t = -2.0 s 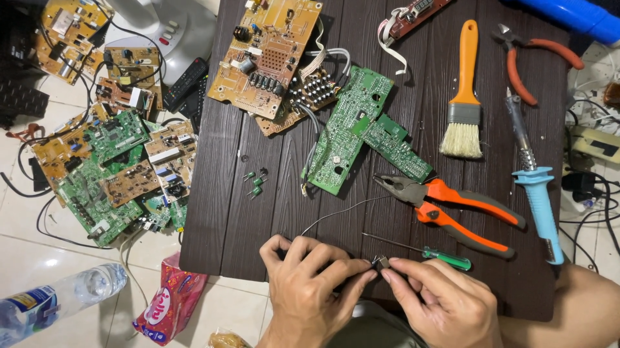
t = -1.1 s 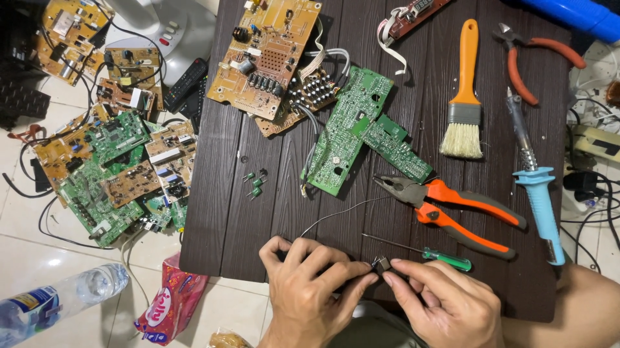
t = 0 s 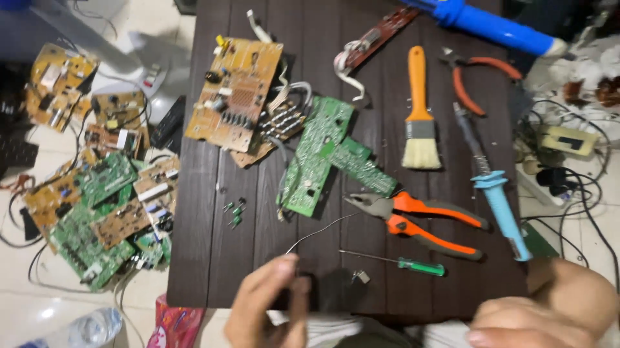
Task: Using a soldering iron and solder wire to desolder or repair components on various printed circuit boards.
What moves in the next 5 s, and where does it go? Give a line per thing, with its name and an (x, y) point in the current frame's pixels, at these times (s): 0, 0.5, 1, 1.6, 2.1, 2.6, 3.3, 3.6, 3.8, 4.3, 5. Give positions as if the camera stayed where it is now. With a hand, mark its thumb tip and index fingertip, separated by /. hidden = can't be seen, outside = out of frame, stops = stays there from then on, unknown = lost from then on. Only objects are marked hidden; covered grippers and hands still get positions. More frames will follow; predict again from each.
light blue soldering iron: (489, 182) (489, 182) (566, 179) (606, 188) (563, 202) (543, 243) (478, 292) (473, 294) (470, 293) stops
thin solder wire: (312, 234) (312, 234) (312, 234) (299, 240) (302, 239) (297, 258) (290, 286) (269, 310) (267, 314) (261, 317) (260, 317)
left hand: (304, 286)/(286, 269) (245, 256)/(245, 253) (243, 259)/(239, 253) (294, 258)/(289, 252) (268, 267)/(265, 259) (242, 273)/(236, 255) (321, 276)/(315, 277) (327, 277)/(324, 279) (329, 277)/(328, 279) (334, 278)/(334, 279) (336, 277)/(333, 279)
right hand: (512, 347)/(482, 327) (537, 228)/(558, 198) (569, 224)/(564, 205) outside/(602, 221) (608, 255)/(611, 229) (594, 283)/(584, 270) (520, 306)/(499, 308) (515, 309)/(492, 309) (510, 309)/(488, 307) (503, 313)/(485, 306) (505, 308)/(483, 307)

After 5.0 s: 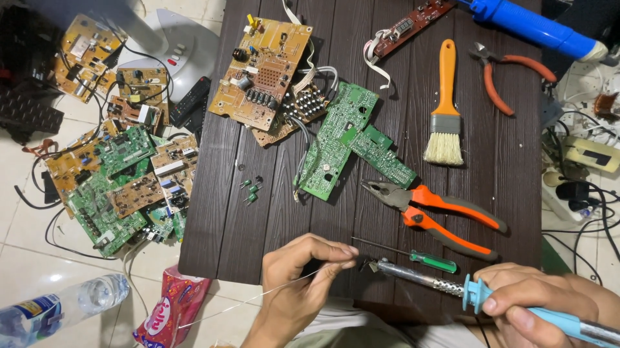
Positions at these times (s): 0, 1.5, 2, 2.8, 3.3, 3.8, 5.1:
light blue soldering iron: (476, 294) (477, 294) (477, 295) (477, 294) (487, 304) (570, 273) (562, 251)
thin solder wire: (269, 292) (272, 297) (270, 298) (270, 300) (274, 297) (280, 271) (391, 267)
left hand: (347, 262)/(344, 262) (351, 269)/(349, 264) (351, 269)/(349, 265) (354, 269)/(350, 266) (352, 270)/(349, 266) (323, 254)/(327, 244) (361, 281)/(358, 272)
right hand: (515, 311)/(492, 308) (516, 312)/(495, 309) (516, 312)/(495, 308) (518, 313)/(493, 309) (522, 329)/(505, 322) (609, 285)/(611, 301) (513, 276)/(542, 279)

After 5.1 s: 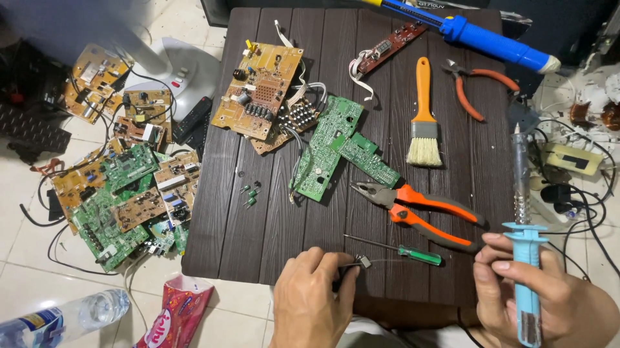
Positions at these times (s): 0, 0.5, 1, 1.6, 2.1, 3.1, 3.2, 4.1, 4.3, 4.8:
light blue soldering iron: (524, 237) (524, 236) (522, 236) (522, 238) (478, 251) (463, 255) (463, 256) (476, 282) (476, 276) (520, 219)
thin solder wire: (378, 261) (381, 264) (379, 264) (382, 266) (380, 299) (380, 302) (380, 302) (354, 274) (354, 263) (357, 256)
small silver metal connector: (365, 261) (367, 261) (367, 261) (373, 259) (398, 274) (399, 282) (399, 280) (369, 226) stops
tiny dark component with leads: (356, 261) (357, 262) (357, 261) (365, 260) (387, 274) (388, 283) (389, 281) (367, 236) stops
left hand: (351, 274)/(347, 265) (350, 271)/(346, 265) (351, 271)/(347, 264) (356, 269)/(356, 264) (379, 279)/(375, 274) (385, 294)/(384, 266) (387, 292)/(383, 271) (359, 244)/(359, 238) (352, 243)/(353, 235) (355, 242)/(357, 233)
right hand: (487, 263)/(509, 263) (485, 264)/(510, 264) (482, 266)/(515, 264) (488, 277)/(503, 271) (418, 307)/(475, 293) (409, 298)/(456, 299) (408, 297)/(456, 298) (544, 322)/(503, 327) (504, 329)/(493, 323) (488, 250)/(492, 244)

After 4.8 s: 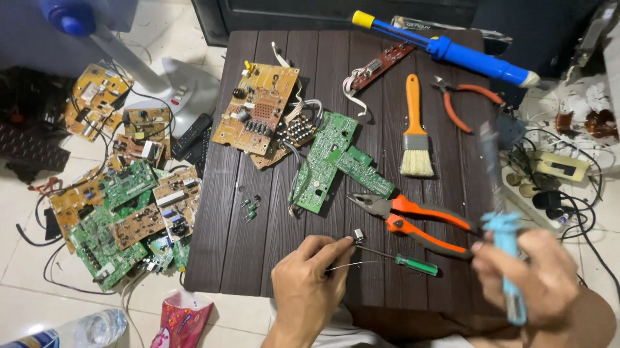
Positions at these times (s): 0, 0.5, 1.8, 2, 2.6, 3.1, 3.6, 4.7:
light blue soldering iron: (502, 224) (481, 269) (448, 279) stops
right hand: (474, 255)/(477, 249) (545, 306)/(514, 325) (489, 307)/(482, 323) stops

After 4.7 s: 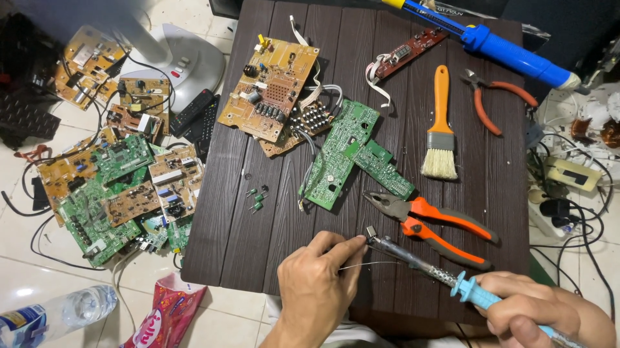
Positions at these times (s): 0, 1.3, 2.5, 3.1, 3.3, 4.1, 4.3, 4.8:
light blue soldering iron: (464, 287) (463, 287) (463, 287) (462, 288) (463, 288) (480, 282) (502, 276) (526, 265)
thin solder wire: (363, 264) (362, 264) (363, 264) (362, 264) (362, 264) (363, 264) (364, 266) (380, 336)
small silver metal connector: (371, 232) (370, 230) (370, 231) (372, 231) (371, 231) (373, 233) (376, 235) (420, 293)
tiny dark component with leads: (368, 241) (368, 240) (368, 241) (368, 241) (368, 241) (369, 242) (372, 245) (409, 301)
left hand: (357, 250)/(359, 241) (356, 248)/(358, 240) (355, 250)/(358, 240) (357, 250)/(358, 242) (356, 250)/(357, 242) (357, 250)/(358, 242) (360, 256)/(363, 245) (398, 308)/(399, 299)
right hand: (509, 320)/(497, 336) (507, 317)/(498, 337) (506, 316)/(498, 335) (508, 320)/(499, 335) (509, 321)/(496, 333) (533, 311)/(509, 333) (548, 319)/(521, 321) (485, 300)/(536, 309)

